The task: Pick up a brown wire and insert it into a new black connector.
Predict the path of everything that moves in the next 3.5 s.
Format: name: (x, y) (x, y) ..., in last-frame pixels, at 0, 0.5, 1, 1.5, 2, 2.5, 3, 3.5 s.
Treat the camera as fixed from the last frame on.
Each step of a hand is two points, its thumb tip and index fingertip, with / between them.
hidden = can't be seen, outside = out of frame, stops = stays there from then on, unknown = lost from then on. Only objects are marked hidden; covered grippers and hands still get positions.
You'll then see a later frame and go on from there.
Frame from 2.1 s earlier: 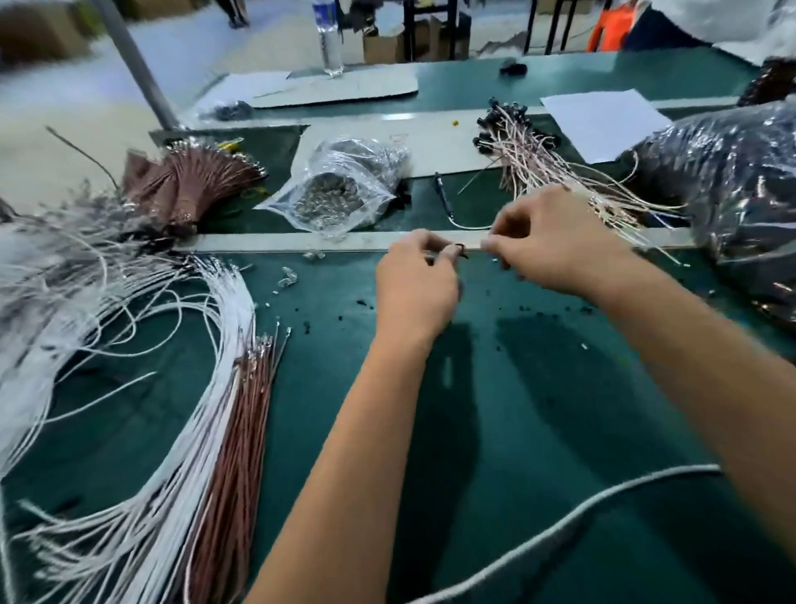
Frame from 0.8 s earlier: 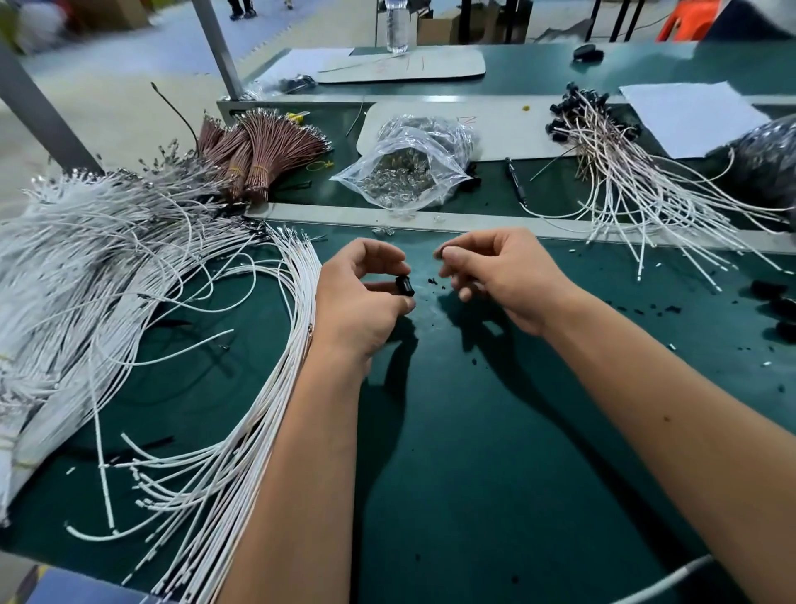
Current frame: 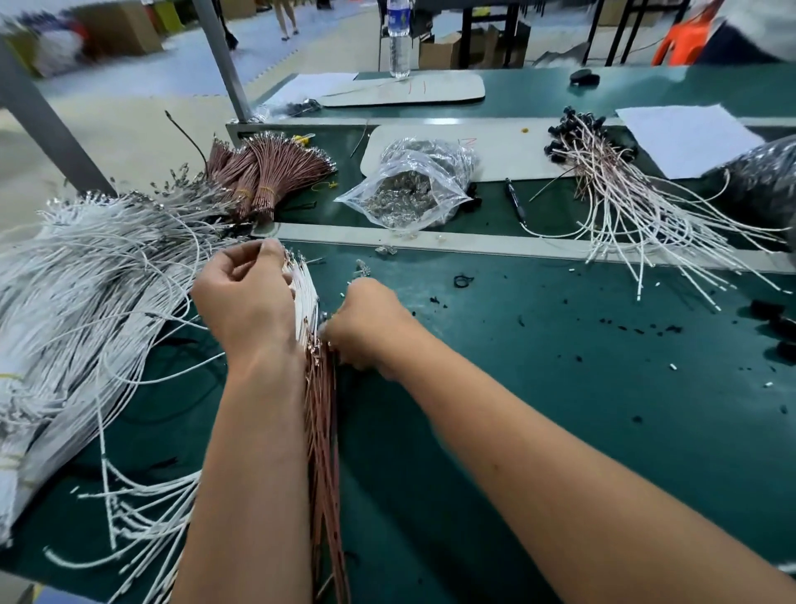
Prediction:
black connector: hidden hidden hidden hidden (573, 288) (584, 292) (605, 294) (612, 301)
brown wire: hidden (351, 350) (508, 240) (582, 237) (669, 284) (734, 279) (730, 277) (719, 256)
left hand: (274, 240)/(272, 247) (307, 231)/(308, 238) (494, 289)/(492, 285) (589, 296)/(583, 287) (575, 304)/(589, 279) (581, 309)/(567, 282) (599, 301)/(597, 291) (617, 316)/(602, 308)
right hand: (331, 328)/(346, 335) (332, 305)/(346, 308) (531, 173)/(534, 170) (581, 314)/(583, 323) (625, 291)/(632, 290) (647, 280)/(634, 284) (630, 283)/(631, 287) (660, 263)/(623, 293)

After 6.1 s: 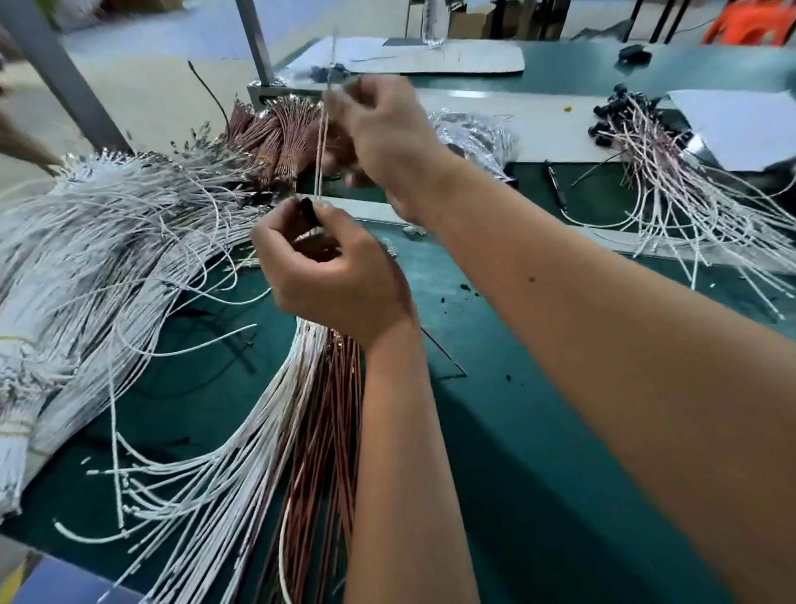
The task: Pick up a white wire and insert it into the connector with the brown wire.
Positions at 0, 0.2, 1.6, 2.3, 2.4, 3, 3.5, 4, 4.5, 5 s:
black connector: hidden (322, 214) (590, 256) (602, 266) (606, 266) (609, 271) (607, 274) (612, 279) (612, 272) (614, 269)
brown wire: hidden (440, 348) (553, 344) hidden hidden hidden hidden (553, 345) (555, 351) (557, 356)
white wire: hidden (333, 186) (666, 351) (705, 220) (710, 221) (713, 230) (694, 237) (696, 239) (692, 239) (688, 240)

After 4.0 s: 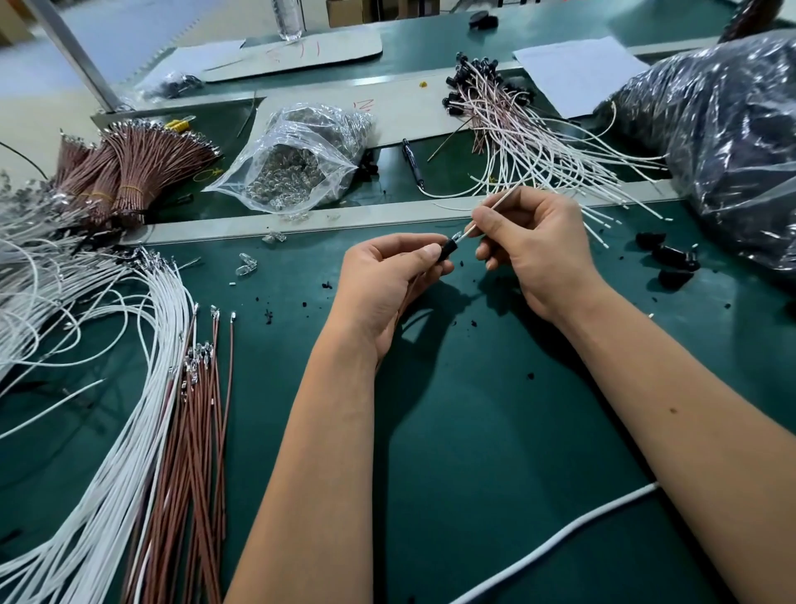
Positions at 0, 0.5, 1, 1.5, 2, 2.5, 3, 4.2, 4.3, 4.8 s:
black connector: (446, 249) (445, 242) (446, 238) (454, 240) (425, 224) (421, 209) (436, 229) (468, 232) (465, 231) (450, 237)
brown wire: (410, 324) (413, 329) (416, 333) (418, 338) (433, 345) (420, 332) (419, 343) (451, 351) (449, 350) (440, 355)
white wire: (507, 196) (504, 196) (500, 198) (491, 200) (419, 175) (440, 268) (470, 374) (463, 412) (460, 411) (458, 418)
left hand: (436, 257)/(446, 247) (442, 258)/(442, 243) (442, 252)/(439, 240) (452, 254)/(444, 248) (434, 242)/(428, 228) (425, 228)/(423, 211) (438, 245)/(434, 230) (470, 253)/(463, 234) (471, 251)/(463, 233) (444, 231)/(441, 226)
right hand: (473, 213)/(479, 217) (464, 224)/(474, 218) (464, 218)/(469, 224) (458, 220)/(456, 253) (435, 251)/(444, 264) (442, 320)/(461, 326) (441, 292)/(456, 316) (477, 260)/(474, 279) (469, 267)/(470, 281) (454, 294)/(465, 300)

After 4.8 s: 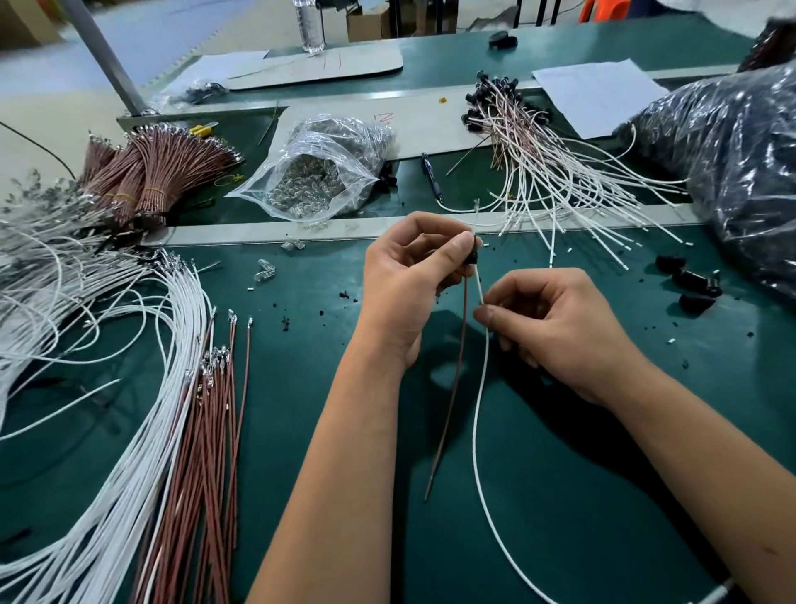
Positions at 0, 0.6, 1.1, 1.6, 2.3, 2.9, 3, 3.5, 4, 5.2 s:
black connector: (473, 253) (482, 256) (478, 256) (480, 255) (472, 254) (494, 254) (496, 255) (497, 263) (492, 260) (500, 283)
white wire: (474, 436) (473, 435) (474, 441) (475, 440) (472, 440) (469, 440) (469, 440) (467, 441) (461, 443) (454, 459)
left hand: (467, 247)/(464, 242) (476, 253)/(472, 244) (473, 252)/(469, 246) (473, 252)/(468, 244) (466, 249)/(461, 241) (496, 280)/(484, 250) (502, 284)/(489, 240) (508, 293)/(488, 242) (497, 292)/(479, 247) (488, 302)/(473, 274)
right hand: (473, 310)/(485, 316) (484, 291)/(484, 299) (481, 303)/(482, 314) (480, 303)/(479, 312) (475, 307)/(474, 319) (489, 285)/(493, 290) (490, 279)/(491, 287) (487, 278)/(494, 297) (481, 301)/(490, 306) (488, 285)/(492, 268)

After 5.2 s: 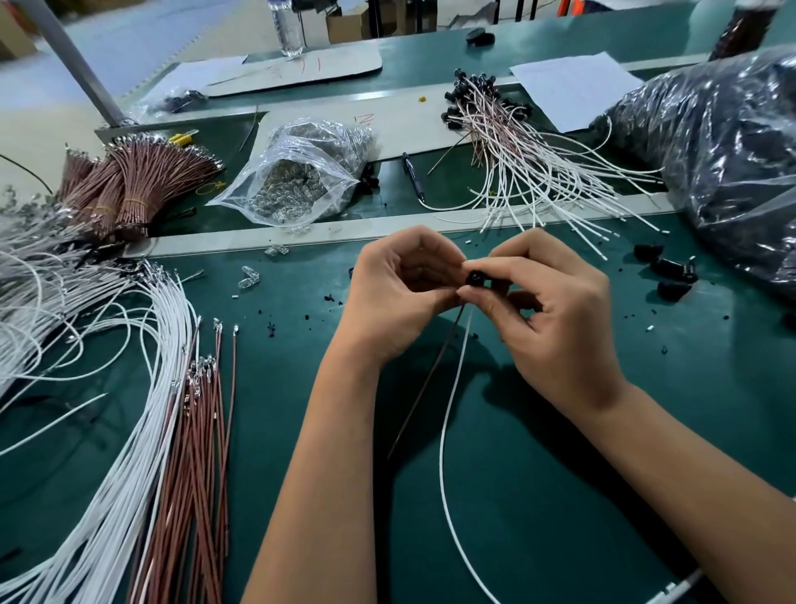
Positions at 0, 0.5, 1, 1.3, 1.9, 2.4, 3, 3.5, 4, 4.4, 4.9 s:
black connector: (480, 279) (482, 282) (489, 275) (497, 269) (400, 237) (173, 274) (457, 259) (472, 273) (474, 280) stops
brown wire: (432, 370) (432, 369) (425, 370) (422, 368) hidden hidden (302, 388) (317, 367) stops
white wire: (442, 455) (442, 454) (438, 451) (431, 451) (384, 440) (370, 421) (417, 512) (418, 526) (416, 531) (415, 526) (415, 536)
small clear plastic insert: (250, 271) (250, 271) (250, 271) (250, 271) (250, 271) (248, 272) (489, 257) (489, 271) stops
left hand: (470, 298)/(454, 272) (457, 298)/(457, 273) (480, 307)/(475, 281) (478, 305)/(473, 302) (399, 249)/(386, 246) (175, 272)/(173, 282) (457, 276)/(455, 261) (470, 288)/(472, 270) (469, 294)/(473, 275) (472, 296)/(475, 277) (480, 301)/(477, 280)
right hand: (468, 282)/(471, 265) (472, 282)/(473, 266) (475, 274)/(479, 264) (480, 268)/(484, 270) (412, 205)/(409, 250) (240, 283)/(241, 282) (497, 251)/(488, 252) (500, 268)/(495, 267) (493, 274)/(492, 276) (495, 276)/(493, 279) (488, 285)/(487, 285)

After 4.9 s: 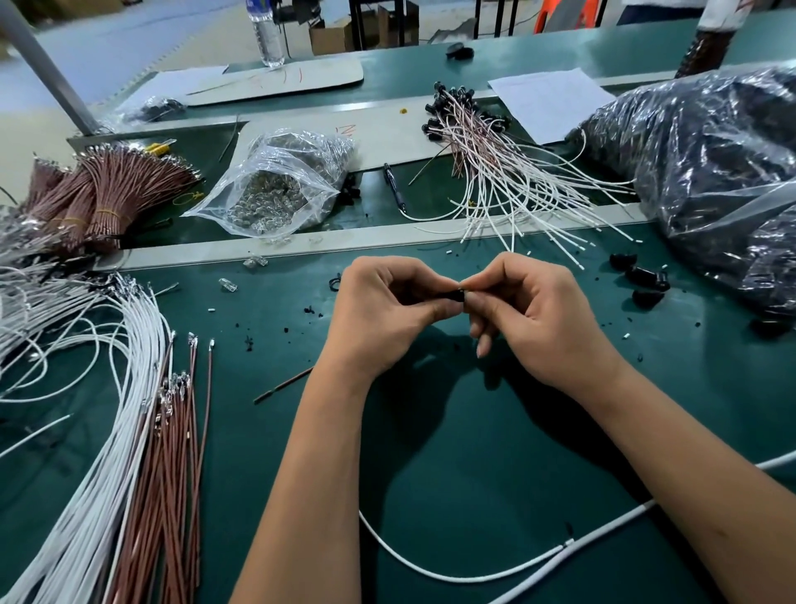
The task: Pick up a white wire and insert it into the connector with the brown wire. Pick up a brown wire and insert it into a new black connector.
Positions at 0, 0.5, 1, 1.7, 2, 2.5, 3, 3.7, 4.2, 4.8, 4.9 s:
black connector: (455, 295) (462, 293) (460, 286) (455, 283) (459, 289) (462, 292) (438, 155) (464, 100) hidden hidden hidden
brown wire: (296, 377) (299, 376) (299, 385) (297, 398) (305, 390) (315, 379) (457, 292) (496, 164) hidden hidden hidden
white wire: (398, 555) (402, 563) (402, 564) (401, 551) (404, 552) (408, 557) (433, 476) (576, 300) (510, 168) hidden hidden
black connector: (623, 262) (623, 262) (623, 262) (623, 262) (623, 262) (623, 262) (623, 262) (623, 262) (623, 262) (606, 222) (602, 215)
left hand: (461, 311)/(457, 291) (464, 311)/(460, 291) (464, 305)/(454, 288) (464, 301)/(454, 284) (470, 308)/(455, 294) (468, 308)/(454, 300) (457, 170)/(443, 159) (496, 97)/(475, 100) (467, 94)/(462, 105) (615, 242)/(622, 236) (596, 228)/(596, 221)
right hand: (469, 295)/(468, 295) (474, 292)/(481, 295) (485, 276)/(473, 285) (478, 274)/(472, 272) (479, 278)/(476, 291) (472, 285)/(486, 299) (456, 257)/(442, 300) (494, 189)/(495, 196) (465, 105)/(484, 119) (618, 145)/(610, 149) (635, 135)/(625, 137)

